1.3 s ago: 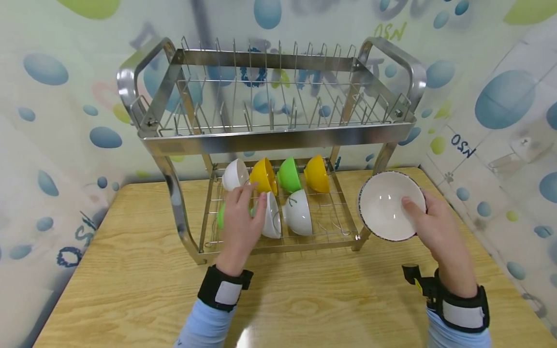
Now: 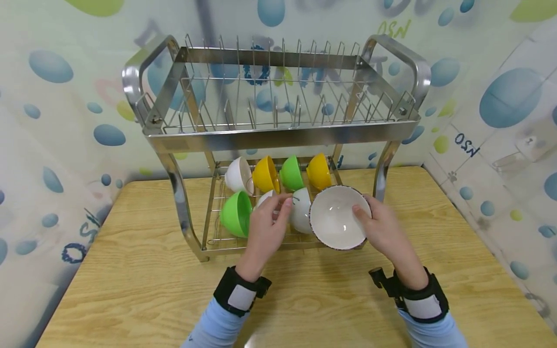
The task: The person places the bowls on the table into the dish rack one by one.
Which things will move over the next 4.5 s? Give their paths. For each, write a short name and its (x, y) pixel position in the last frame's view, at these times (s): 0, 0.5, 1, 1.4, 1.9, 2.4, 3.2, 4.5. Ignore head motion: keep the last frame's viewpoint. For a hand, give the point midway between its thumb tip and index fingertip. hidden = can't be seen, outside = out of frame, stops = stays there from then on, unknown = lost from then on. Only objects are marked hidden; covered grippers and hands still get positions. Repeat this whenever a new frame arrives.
white bowl with dark patterned rim: (339, 217) (320, 219) (312, 221) (310, 222) (309, 224) (311, 222) (298, 213) (308, 200)
left hand: (287, 198) (289, 200) (286, 199) (288, 202) (290, 206) (289, 206) (276, 197) (288, 184)
right hand: (350, 202) (331, 202) (322, 201) (319, 203) (317, 206) (329, 203) (374, 211) (359, 223)

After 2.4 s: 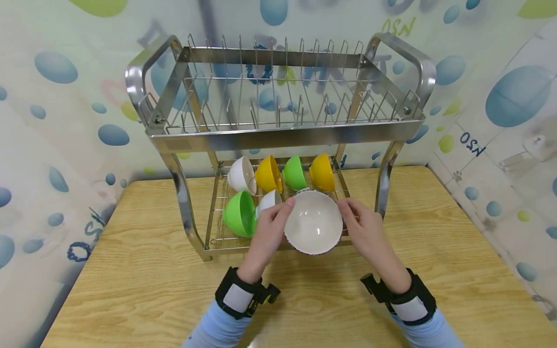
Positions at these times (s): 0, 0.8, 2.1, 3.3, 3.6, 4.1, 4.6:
white bowl with dark patterned rim: (313, 222) (301, 213) (311, 200) (339, 191) (337, 193) (335, 198) (334, 203)
left hand: (292, 205) (278, 197) (291, 184) (342, 178) (339, 181) (336, 184) (336, 190)
right hand: (332, 203) (377, 211) (362, 224) stops

